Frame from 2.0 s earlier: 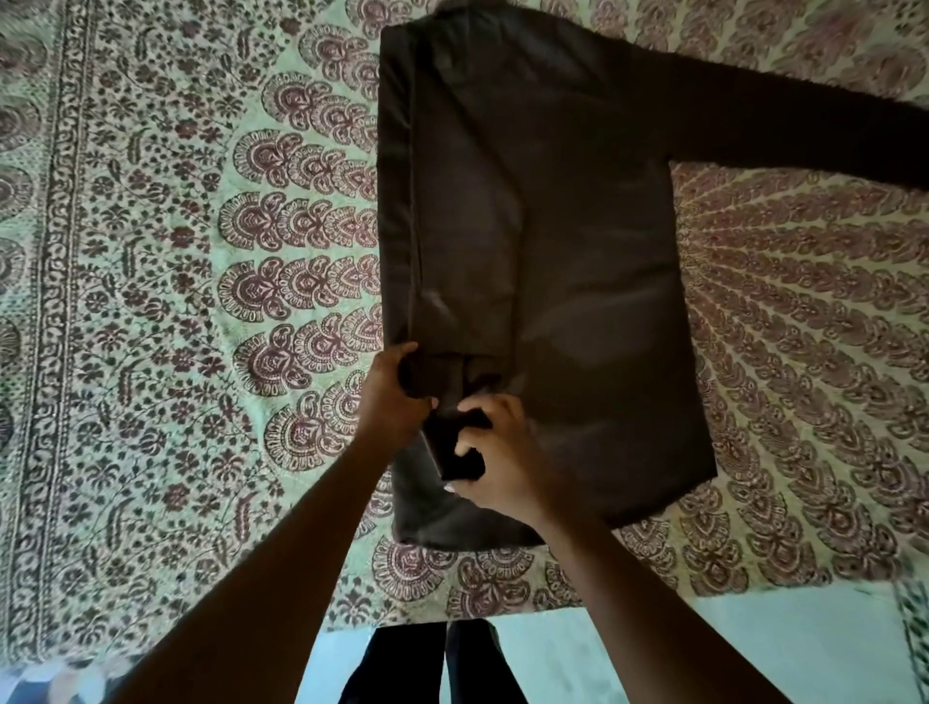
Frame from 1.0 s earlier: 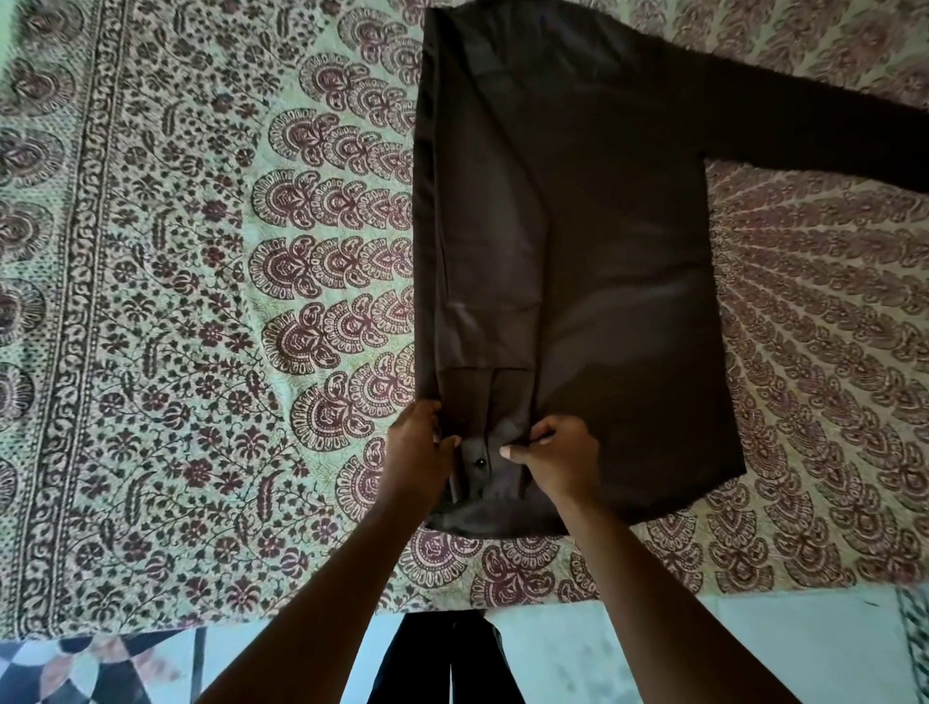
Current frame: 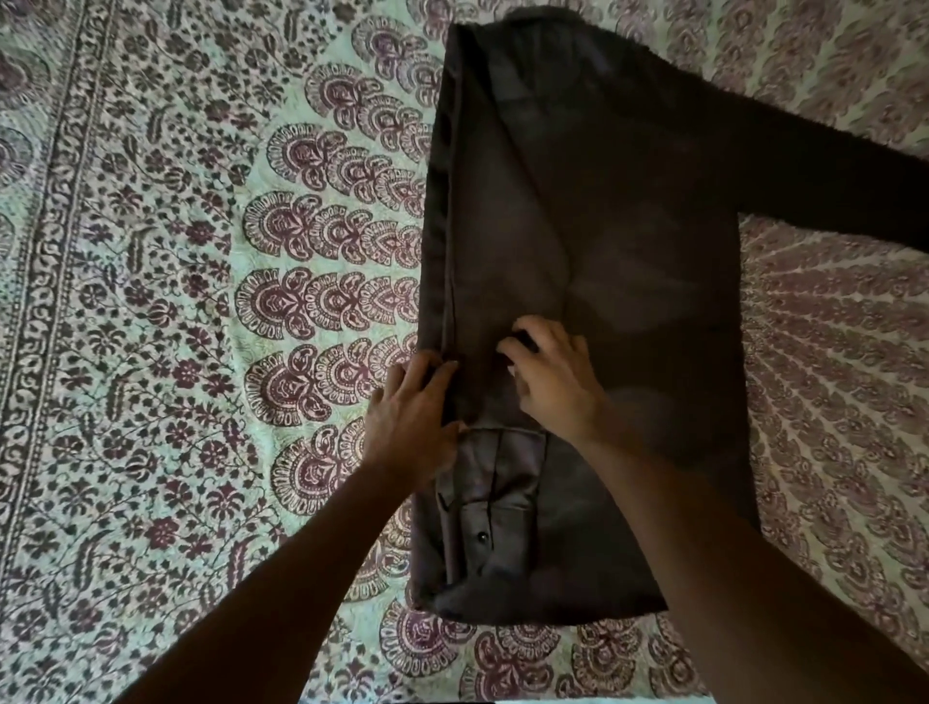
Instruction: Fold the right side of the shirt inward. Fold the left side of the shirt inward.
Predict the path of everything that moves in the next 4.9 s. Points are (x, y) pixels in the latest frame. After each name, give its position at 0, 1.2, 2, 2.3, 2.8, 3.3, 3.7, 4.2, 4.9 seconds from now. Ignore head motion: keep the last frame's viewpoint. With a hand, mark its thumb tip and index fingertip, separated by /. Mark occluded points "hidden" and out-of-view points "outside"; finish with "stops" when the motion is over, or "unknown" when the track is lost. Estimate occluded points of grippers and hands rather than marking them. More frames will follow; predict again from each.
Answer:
dark brown long-sleeved shirt: (592, 312) (592, 312) (587, 288) (588, 290) (585, 275) stops
left hand: (467, 428)/(454, 359) (490, 149)/(491, 96) (455, 66)/(461, 52) (463, 80)/(459, 53) (440, 56)/(443, 33) (472, 239)/(482, 200) (495, 356)/(488, 266) (565, 294)/(563, 246) (846, 261)/(853, 198)
right hand: (521, 379)/(510, 353) (494, 239)/(513, 196) (493, 238)/(511, 195) (493, 238)/(511, 195) (494, 240)/(511, 197) (522, 277)/(519, 225) (518, 373)/(532, 332) (633, 301)/(631, 288) outside

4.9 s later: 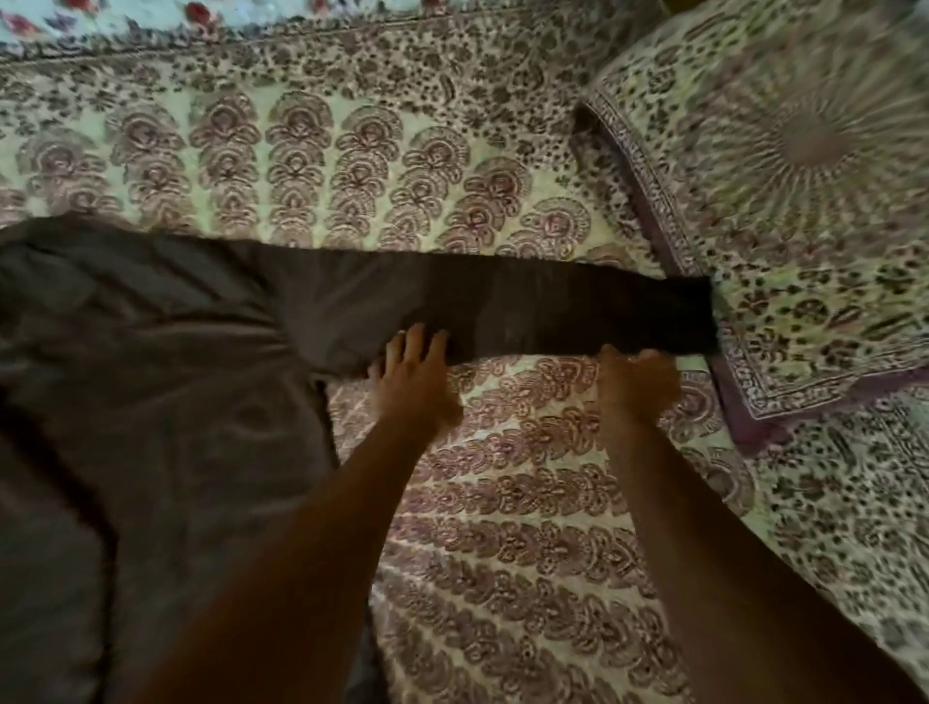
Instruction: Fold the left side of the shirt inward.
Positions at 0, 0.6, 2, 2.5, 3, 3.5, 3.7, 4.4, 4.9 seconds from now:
dark brown long-sleeved shirt: (160, 486) (163, 490) (169, 514) (144, 521) (111, 552) (102, 573) (121, 569) (89, 622) (28, 699)
left hand: (455, 398)/(441, 328) (477, 341)/(447, 335) outside outside outside (177, 486)/(205, 468) (186, 492)/(207, 468) (241, 682)/(219, 608) outside
right hand: (614, 342)/(645, 352) (560, 315)/(566, 314) (34, 423)/(64, 412) (80, 442)/(90, 412) (192, 460)/(217, 409) (224, 546)/(223, 508) (237, 617)/(279, 556) outside outside

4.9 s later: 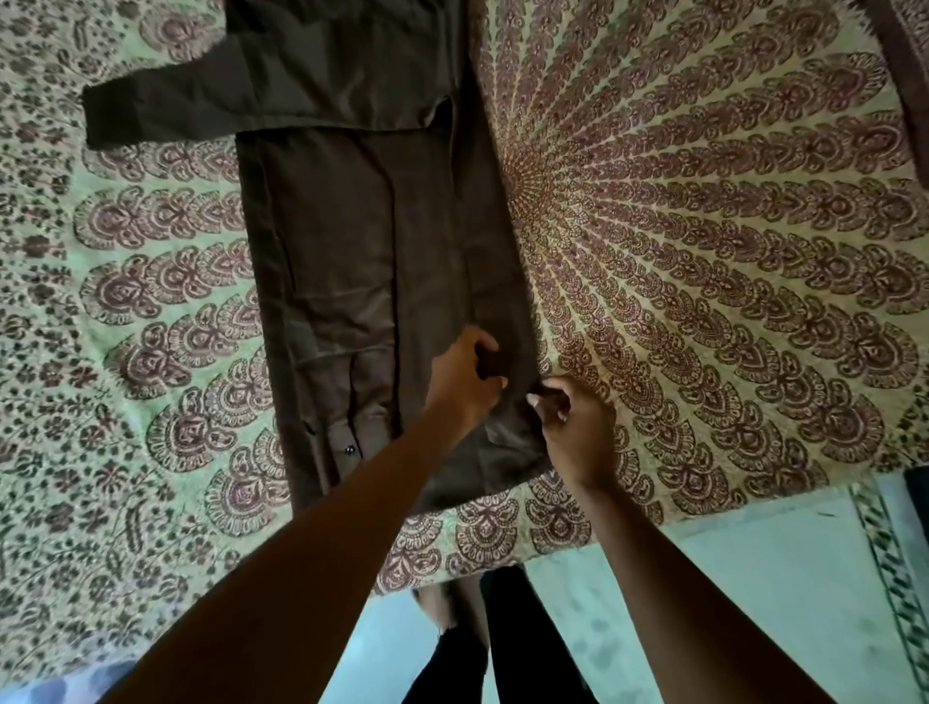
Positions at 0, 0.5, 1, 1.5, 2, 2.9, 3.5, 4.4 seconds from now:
dark brown long-sleeved shirt: (389, 218) (384, 233) (389, 235) (382, 224) (382, 224) (382, 224) (391, 211) (376, 203)
left hand: (497, 381)/(491, 350) (491, 430)/(491, 381) (477, 385)/(490, 342) (479, 306)/(472, 251) (487, 442)/(488, 357) (486, 388)/(486, 339) (511, 382)/(502, 326) (419, 142)/(422, 131)
right hand: (532, 395)/(541, 386) (536, 410)/(554, 406) (535, 455)/(537, 424) (495, 273)/(505, 235) (528, 432)/(538, 364) (521, 411)/(519, 376) (534, 314)/(534, 306) (461, 160)/(468, 150)

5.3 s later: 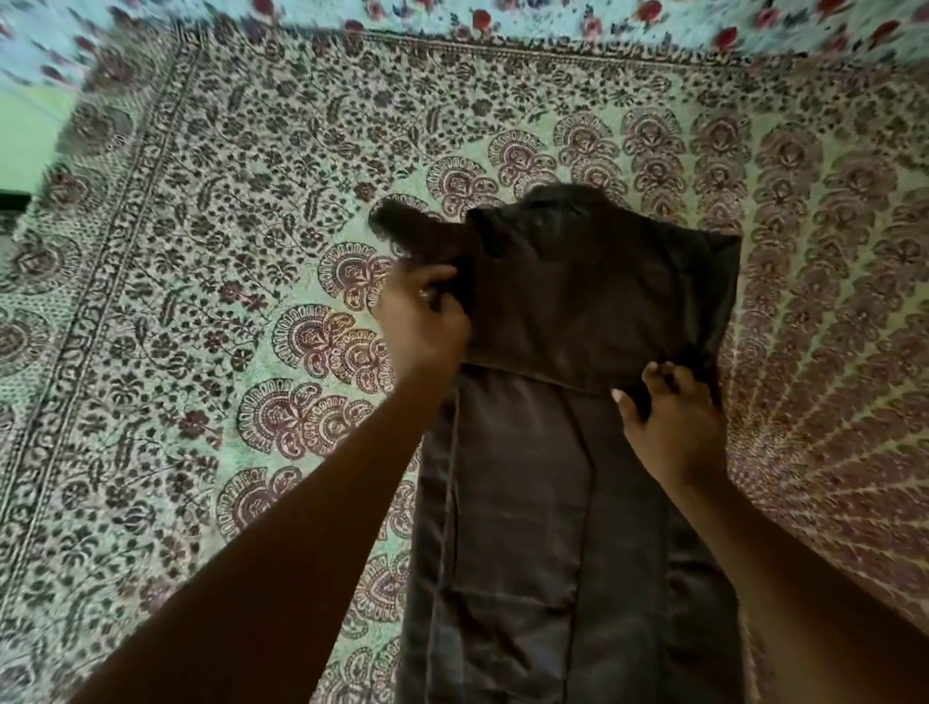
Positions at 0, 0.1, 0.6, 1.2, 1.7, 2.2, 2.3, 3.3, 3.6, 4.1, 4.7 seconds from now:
dark brown long-sleeved shirt: (573, 479) (580, 483) (616, 501) (618, 512) (598, 520) (580, 518) (584, 520) (574, 461) (580, 456) (577, 450) (569, 444)
left hand: (445, 297)/(451, 273) (526, 314)/(531, 305) (719, 615)/(762, 620) outside outside outside outside/(590, 682) (628, 447)/(620, 423) (625, 447)/(620, 420) (650, 436)/(621, 419) (644, 377)/(637, 374)
right hand: (621, 394)/(653, 380) (621, 396)/(649, 383) (756, 433)/(722, 478) (749, 633)/(734, 610) outside outside outside (689, 267)/(688, 271) (728, 260)/(723, 275) (703, 268)/(706, 260) (697, 265)/(709, 251)

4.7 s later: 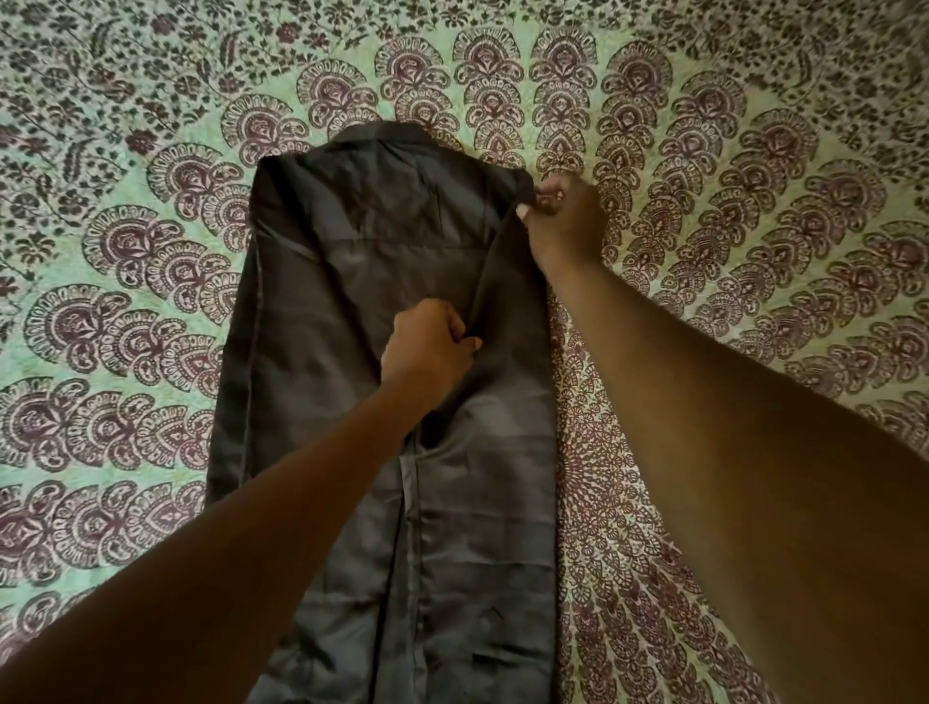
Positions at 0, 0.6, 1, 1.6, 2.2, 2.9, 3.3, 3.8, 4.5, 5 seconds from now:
dark brown long-sleeved shirt: (389, 421) (390, 415) (392, 411) (389, 417) (390, 423) (384, 480) (377, 518) (376, 561) (370, 584) (368, 552)
left hand: (473, 339)/(458, 337) (474, 317)/(469, 314) (475, 319)/(469, 315) (458, 305)/(456, 312) (444, 377)/(443, 366) (427, 607)/(436, 529) outside outside outside outside
right hand: (524, 207)/(538, 191) (526, 186)/(537, 187) (527, 181)/(559, 181) (494, 264)/(508, 234) (482, 404)/(512, 358) (487, 600)/(520, 551) outside/(555, 675) outside outside outside

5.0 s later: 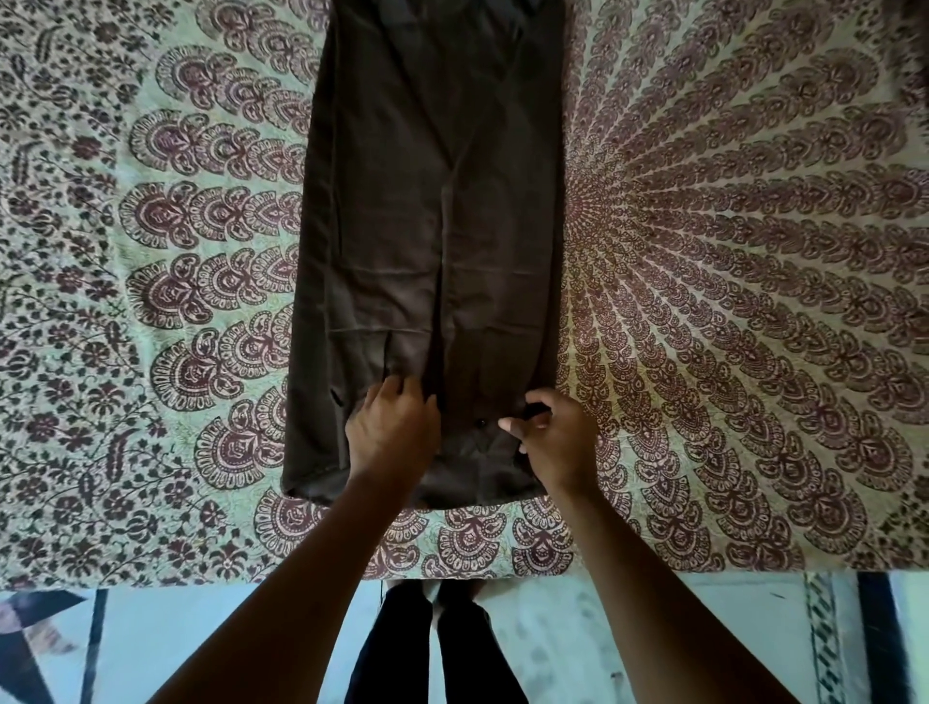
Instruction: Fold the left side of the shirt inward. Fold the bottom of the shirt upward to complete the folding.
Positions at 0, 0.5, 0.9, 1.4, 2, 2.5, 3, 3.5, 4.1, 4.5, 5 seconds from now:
dark brown long-sleeved shirt: (433, 203) (432, 206) (432, 206) (432, 206) (430, 215) (441, 149) (440, 136) (442, 134) (442, 134) (440, 104) (439, 37)
left hand: (429, 405)/(411, 405) (421, 375)/(414, 329) (296, 454)/(284, 405) (257, 455)/(332, 408) (295, 401)/(341, 372) (345, 219)/(350, 222) (350, 166)/(352, 190) (390, 201)/(391, 166) (276, 273)/(332, 217) (301, 203)/(333, 190) outside
right hand: (500, 423)/(520, 404) (452, 381)/(477, 336) (555, 423)/(561, 395) (584, 445)/(511, 418) (542, 414)/(507, 384) (521, 228)/(529, 226) (538, 185)/(541, 199) (472, 211)/(465, 180) (509, 305)/(514, 242) (526, 221)/(537, 209) outside

